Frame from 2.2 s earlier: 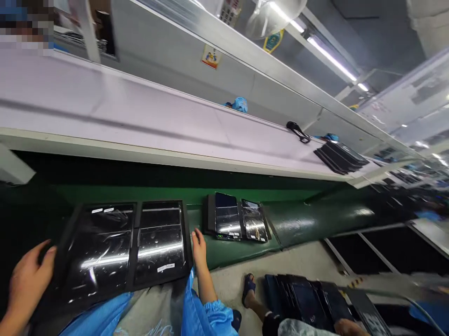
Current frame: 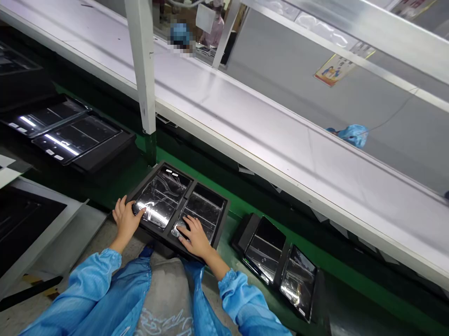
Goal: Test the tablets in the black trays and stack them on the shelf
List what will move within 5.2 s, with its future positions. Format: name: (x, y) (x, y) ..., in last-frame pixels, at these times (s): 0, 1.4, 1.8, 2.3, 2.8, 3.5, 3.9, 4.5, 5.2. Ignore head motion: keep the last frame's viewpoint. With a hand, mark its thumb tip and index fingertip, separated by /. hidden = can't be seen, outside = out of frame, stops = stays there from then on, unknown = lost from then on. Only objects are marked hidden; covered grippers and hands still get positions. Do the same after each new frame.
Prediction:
left hand: (143, 207)/(135, 202) (137, 207)/(134, 204) (136, 210)/(132, 205) (135, 210)/(132, 204) (135, 211)/(132, 203) (138, 210)/(134, 205) (137, 210)/(133, 206) (164, 213)/(168, 207) (140, 213)/(134, 200)
right hand: (180, 239)/(177, 228) (204, 247)/(211, 241) (197, 256)/(206, 249) (197, 254)/(205, 247) (211, 221)/(220, 216) (216, 211)/(222, 208) (217, 211)/(222, 207) (197, 219)/(200, 212) (216, 240)/(222, 235)

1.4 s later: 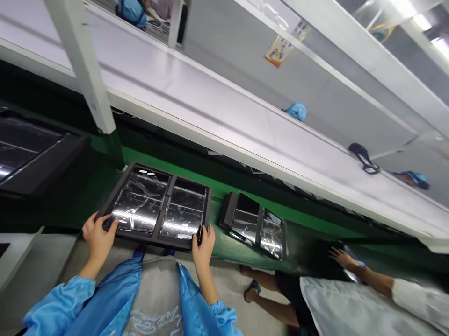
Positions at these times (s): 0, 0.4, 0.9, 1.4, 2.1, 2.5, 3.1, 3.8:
left hand: (116, 219)/(111, 216) (116, 222)/(109, 217) (115, 222)/(110, 217) (115, 223)/(109, 216) (118, 222)/(112, 217) (117, 222)/(110, 219) (150, 216)/(153, 208) (122, 224)/(110, 212)
right hand: (197, 235)/(202, 227) (192, 245)/(199, 236) (191, 243)/(198, 235) (199, 209)/(206, 203) (202, 199)/(206, 194) (202, 199)/(206, 193) (185, 212)/(186, 204) (207, 225)/(211, 219)

